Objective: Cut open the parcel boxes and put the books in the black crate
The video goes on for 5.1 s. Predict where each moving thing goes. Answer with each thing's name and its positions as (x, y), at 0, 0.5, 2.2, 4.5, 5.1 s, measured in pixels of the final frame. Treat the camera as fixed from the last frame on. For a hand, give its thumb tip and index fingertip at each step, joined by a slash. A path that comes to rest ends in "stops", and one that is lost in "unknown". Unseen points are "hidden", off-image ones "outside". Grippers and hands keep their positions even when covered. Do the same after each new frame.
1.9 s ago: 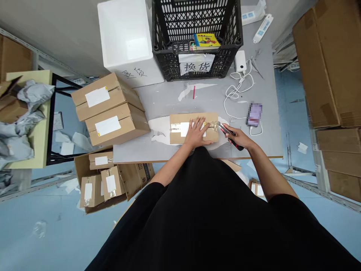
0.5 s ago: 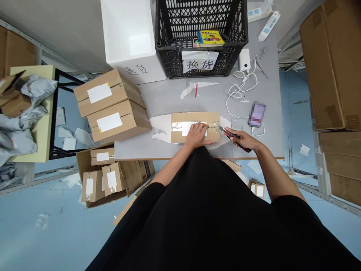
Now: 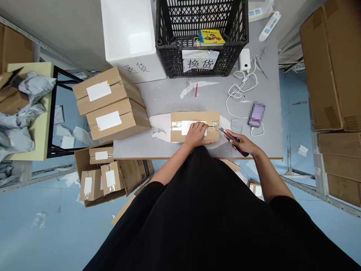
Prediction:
small cardboard parcel box with white label: (195, 127) (195, 127) (200, 131) (189, 129) (186, 129)
red and black utility knife: (234, 142) (232, 147) (211, 146) (210, 148) (212, 145)
left hand: (213, 141)/(208, 126) (214, 141)/(208, 127) (184, 122)/(186, 126) (163, 122)/(168, 119) (160, 137)/(162, 132)
right hand: (229, 142)/(225, 130) (228, 146)/(225, 134) (203, 139)/(207, 132) (210, 135)/(211, 130) (213, 130)/(216, 128)

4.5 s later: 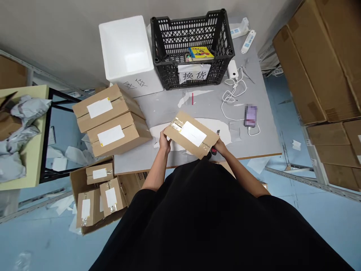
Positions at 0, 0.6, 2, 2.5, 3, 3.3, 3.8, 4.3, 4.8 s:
red and black utility knife: (213, 151) (214, 148) (221, 131) (220, 133) stops
left hand: (165, 131)/(169, 128) (164, 145)/(165, 141) (208, 148)/(202, 131) (208, 147)/(202, 130) (208, 147)/(201, 129) (209, 148)/(202, 130) (209, 147)/(203, 130) (209, 147)/(199, 134) (209, 147)/(199, 134)
right hand: (211, 139)/(211, 134) (213, 134)/(216, 131) (219, 133)/(216, 125) (220, 135)/(217, 127) (221, 137)/(217, 129) (221, 138)/(217, 130) (218, 136)/(215, 128) stops

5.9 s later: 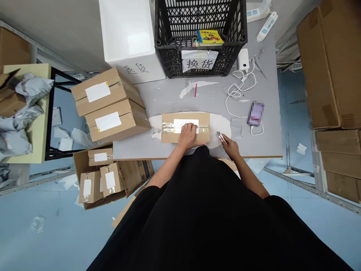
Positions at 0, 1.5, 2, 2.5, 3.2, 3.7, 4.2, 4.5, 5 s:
small cardboard parcel box with white label: (186, 128) (185, 129) (185, 130) (185, 133) (186, 132) (186, 134) (186, 135) (187, 131) (188, 134)
red and black utility knife: (224, 142) (217, 149) (217, 149) (217, 149) (217, 149) hidden hidden hidden hidden
left hand: (206, 143)/(197, 128) (185, 139)/(176, 132) (198, 143)/(192, 132) (198, 152)/(199, 149) (194, 150)/(201, 149) (195, 127)/(200, 115) (199, 118)/(198, 115) (197, 109)/(189, 101) (190, 113)/(187, 112)
right hand: (221, 141)/(220, 137) (191, 127)/(188, 114) (193, 128)/(188, 115) (193, 132)/(188, 115) (195, 130)/(188, 116) (200, 130)/(204, 125) (201, 129)/(206, 124) stops

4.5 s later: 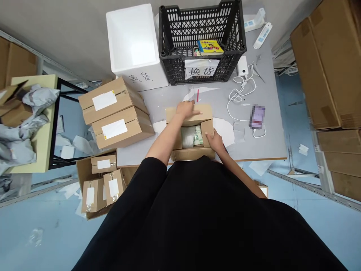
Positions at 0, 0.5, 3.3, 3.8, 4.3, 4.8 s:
left hand: (201, 114)/(193, 107) (194, 118)/(190, 117) (187, 143)/(182, 129) (186, 143)/(183, 130) (189, 139)/(185, 125) (185, 133)/(185, 127)
right hand: (206, 133)/(211, 128) (206, 133)/(212, 127) (189, 135)/(197, 133) (189, 137)/(193, 133) (192, 135)/(195, 128) (193, 132)/(194, 124)

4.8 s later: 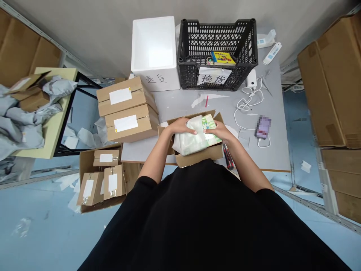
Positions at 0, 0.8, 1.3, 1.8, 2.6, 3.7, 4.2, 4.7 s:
small cardboard parcel box with white label: (197, 145) (196, 143) (195, 138) (193, 141) (180, 145) (184, 132) (171, 153) (160, 171)
green and white books in foam wrap: (196, 134) (185, 128) (167, 123) (169, 113) (200, 126) (232, 136) (212, 141) (207, 144)
left hand: (195, 134)/(195, 128) (183, 129)/(180, 124) (163, 121)/(158, 119) (165, 110)/(161, 108) unknown
right hand: (203, 133)/(204, 126) (205, 130)/(205, 122) (199, 126)/(198, 117) (201, 120)/(198, 116) (204, 130)/(204, 125) (236, 145)/(233, 142) (218, 146)/(216, 142) (209, 147)/(209, 144)

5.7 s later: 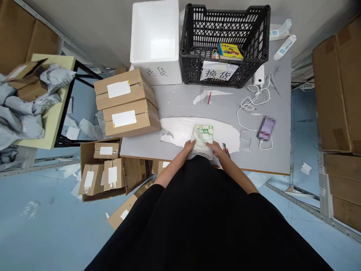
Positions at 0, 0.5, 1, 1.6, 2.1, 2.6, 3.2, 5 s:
green and white books in foam wrap: (202, 140) (202, 135) (203, 135) (203, 133) (205, 131) (209, 132) (202, 136) (202, 134)
left hand: (197, 139)/(197, 142) (196, 136)/(194, 136) (194, 137)/(194, 133) (199, 140)/(194, 132) (203, 136)/(199, 132) (203, 133)/(208, 137) (195, 139)/(193, 137) (196, 136)/(197, 138)
right hand: (204, 144)/(206, 141) (205, 139)/(209, 137) (212, 139)/(215, 139) (208, 140)/(209, 141) unknown

